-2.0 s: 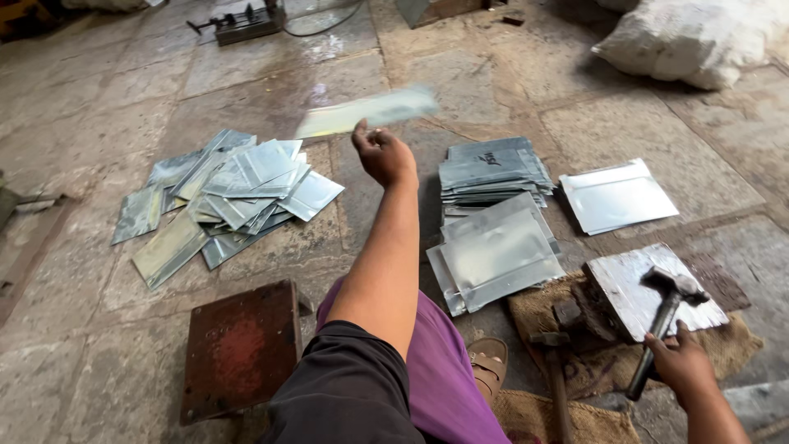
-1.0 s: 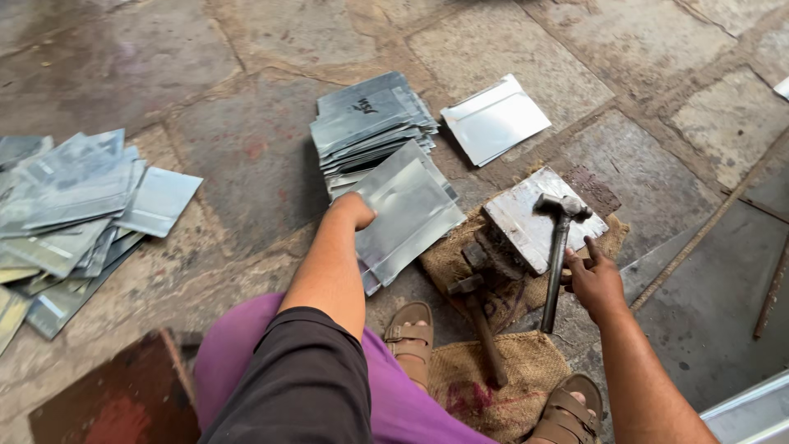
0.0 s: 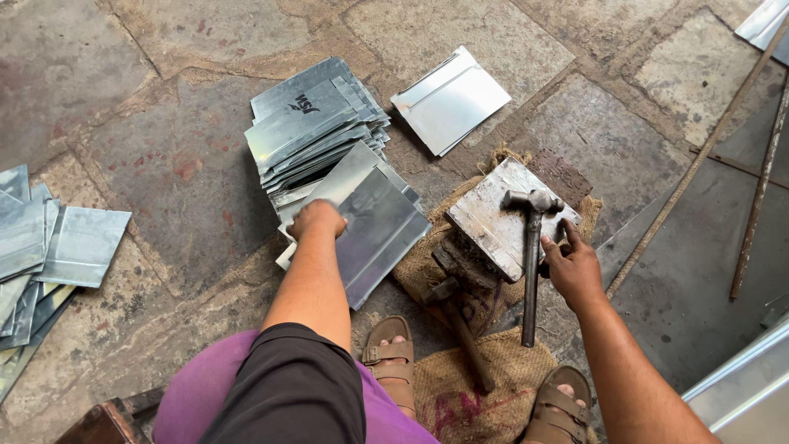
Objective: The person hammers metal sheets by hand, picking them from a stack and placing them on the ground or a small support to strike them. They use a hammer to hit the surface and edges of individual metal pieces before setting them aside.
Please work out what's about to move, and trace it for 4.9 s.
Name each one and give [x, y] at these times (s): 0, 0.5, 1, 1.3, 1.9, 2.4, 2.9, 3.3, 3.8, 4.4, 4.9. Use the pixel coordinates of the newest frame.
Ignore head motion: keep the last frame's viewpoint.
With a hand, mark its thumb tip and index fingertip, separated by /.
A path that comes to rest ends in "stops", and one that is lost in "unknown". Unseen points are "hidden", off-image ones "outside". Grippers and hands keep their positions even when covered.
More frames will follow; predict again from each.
ball-peen hammer: [533, 234] [533, 234] [533, 234] [533, 234] [533, 234] [533, 234] [533, 234] [571, 218] outside outside [649, 217]
galvanized metal sheet with seam: [366, 222] [387, 250] [464, 313] [531, 385] outside [544, 213] [475, 181] [489, 164] [491, 162] [496, 162] [500, 168]
left hand: [345, 222]/[321, 211] [351, 196]/[346, 194] [391, 169]/[380, 172] [435, 145]/[434, 149] [465, 116]/[453, 121] [448, 105]/[432, 114] [438, 166]/[405, 159] [455, 178]/[415, 149] [472, 177]/[437, 141] [472, 174]/[437, 130] [469, 176]/[438, 131]
right hand: [544, 240]/[567, 218] [568, 231]/[608, 203] outside outside [684, 350]/[666, 314] [576, 312]/[564, 299] [549, 270]/[553, 272] [554, 254]/[552, 262] [670, 277]/[679, 274] [648, 297]/[659, 294] [601, 289]/[602, 288]

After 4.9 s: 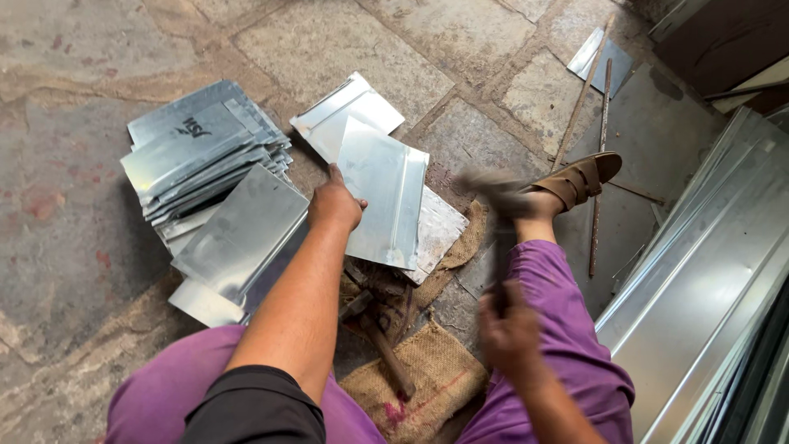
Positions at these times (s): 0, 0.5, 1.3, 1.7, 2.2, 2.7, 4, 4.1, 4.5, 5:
ball-peen hammer: [504, 228] [442, 259] [534, 217] [631, 338] [721, 251] [521, 189] [507, 196] [706, 215] [444, 250] [657, 328]
galvanized metal sheet with seam: [382, 195] [383, 197] [388, 205] [391, 208] [390, 209] [385, 217] [376, 228] [376, 230] [374, 231] [364, 233]
left hand: [365, 203]/[330, 162] [362, 206]/[333, 164] [360, 209]/[339, 165] [363, 213]/[343, 167] [360, 213]/[340, 169] [357, 215]/[339, 167] [347, 235]/[335, 176] [345, 236]/[334, 177] [340, 238]/[332, 178] [332, 239]/[322, 180]
right hand: [485, 294]/[486, 293] [456, 317]/[459, 306] [495, 287]/[496, 283] [510, 275]/[507, 257] [657, 278]/[606, 237] [531, 234]/[501, 254] [498, 257]/[483, 271] [612, 275]/[568, 267] [461, 273]/[455, 287] [555, 285]/[519, 266]

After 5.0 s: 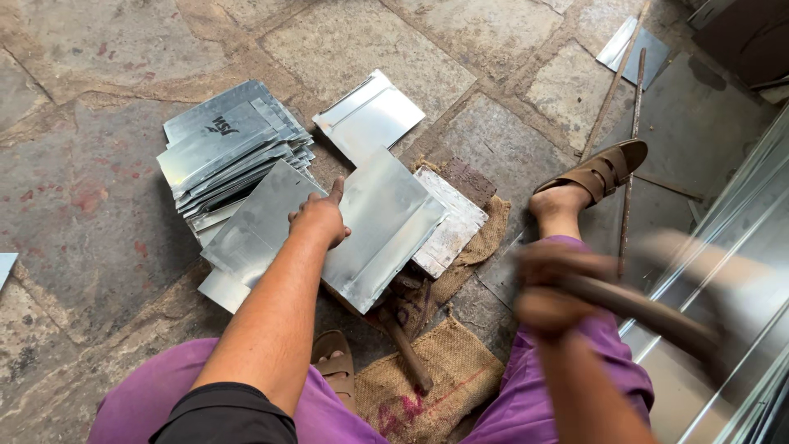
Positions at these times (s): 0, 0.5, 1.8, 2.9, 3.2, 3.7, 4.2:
ball-peen hammer: [666, 323] [670, 205] [699, 168] [460, 238] [553, 256] [615, 228] [532, 188]
galvanized metal sheet with seam: [380, 229] [377, 229] [379, 204] stops
left hand: [348, 235]/[339, 177] [353, 248]/[345, 179] [381, 236]/[333, 177] [384, 235]/[342, 176] [384, 236]/[342, 178] [385, 239]/[345, 181] [384, 244]/[347, 184]
right hand: [569, 281]/[533, 262] [605, 260]/[559, 245] [632, 232]/[592, 232] [471, 274]/[473, 293] [510, 290]/[501, 287] [562, 281]/[538, 272] [520, 254]/[510, 258]

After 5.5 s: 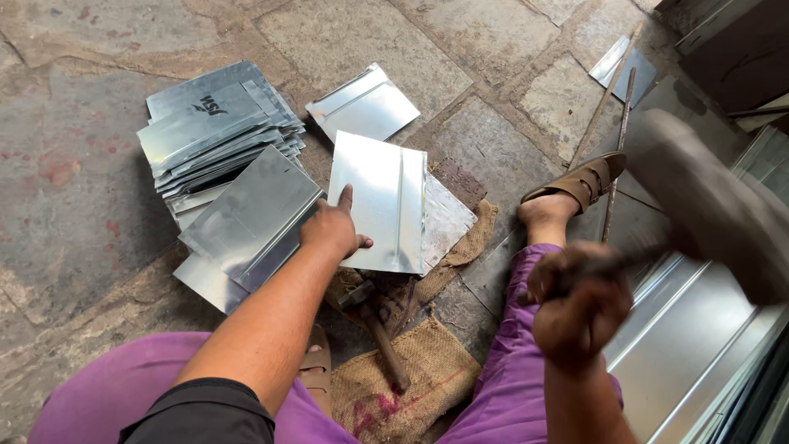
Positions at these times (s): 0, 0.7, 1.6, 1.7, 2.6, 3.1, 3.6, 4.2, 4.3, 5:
ball-peen hammer: [672, 241] [642, 321] [456, 216] [512, 189] [590, 313] [721, 288] [575, 171] [532, 176] [666, 256] [716, 304]
galvanized metal sheet with seam: [377, 203] [377, 207] [378, 208] [377, 209] [378, 214] [377, 217] [376, 219] [375, 225] stops
left hand: [373, 246]/[344, 183] [373, 252]/[344, 187] [371, 254]/[346, 187] [372, 254]/[345, 188] [372, 261]/[345, 195] [370, 264]/[344, 198] [369, 269]/[345, 200] [366, 274]/[345, 205] [366, 275]/[346, 207] [366, 281]/[346, 210]
right hand: [575, 297]/[553, 273] [537, 293]/[515, 277] [464, 258]/[459, 276] [507, 253]/[494, 261] [531, 299]/[508, 276] [598, 285]/[581, 256] [545, 247]/[509, 253] [516, 246]/[499, 239] [562, 292]/[537, 262] [561, 276]/[544, 255]

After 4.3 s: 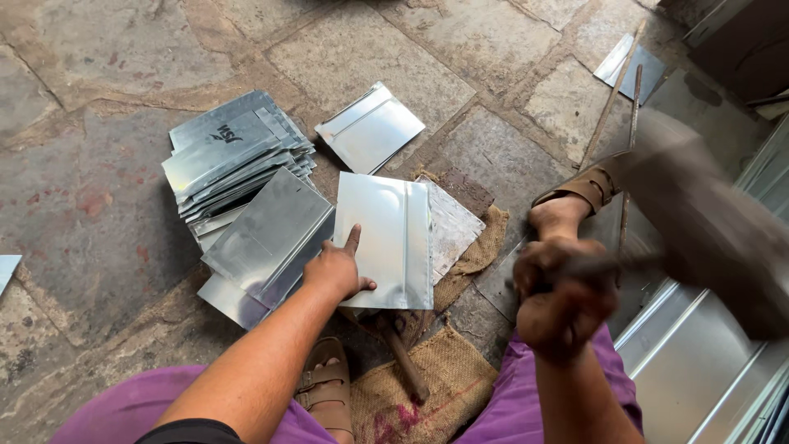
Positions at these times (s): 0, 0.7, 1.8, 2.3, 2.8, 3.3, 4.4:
ball-peen hammer: [666, 257] [723, 304] [530, 170] [483, 186] [451, 217] [449, 211] [447, 233]
left hand: [377, 288]/[355, 222] [377, 293]/[355, 225] [375, 301]/[356, 230] [373, 304]/[356, 232] [373, 305]/[357, 232] [374, 307]/[358, 234] [378, 281]/[355, 212]
right hand: [563, 297]/[538, 268] [564, 281]/[547, 261] [521, 232]/[501, 241] [486, 230]/[479, 249] [463, 240]/[468, 252] [463, 230]/[464, 248] [463, 259]/[465, 271]

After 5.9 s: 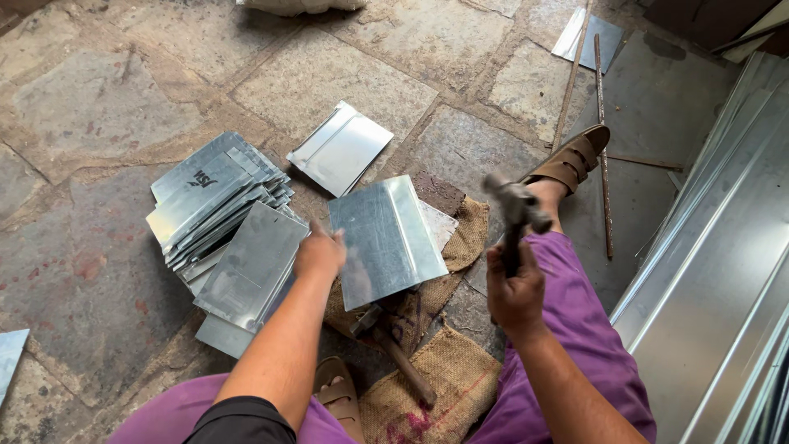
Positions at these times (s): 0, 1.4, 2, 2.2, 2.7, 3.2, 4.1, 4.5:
ball-peen hammer: [514, 224] [442, 258] [456, 260] [442, 225] [425, 260] [472, 267] [476, 185] [428, 256]
galvanized metal sheet with seam: [385, 241] [378, 227] [387, 235] [384, 238] [386, 241] [389, 247] [387, 257] [392, 259]
left hand: [340, 233]/[315, 212] [367, 251]/[317, 235] [373, 261]/[324, 234] [370, 263]/[325, 242] [373, 266]/[329, 240] [374, 272]/[328, 245] [373, 282]/[327, 254] [376, 284]/[330, 256]
right hand: [490, 254]/[493, 257] [442, 281]/[443, 280] [455, 285]/[449, 271] [456, 264]/[456, 260] [440, 290]/[444, 275] [458, 295]/[458, 275] [482, 251]/[476, 235] [441, 282]/[445, 268]

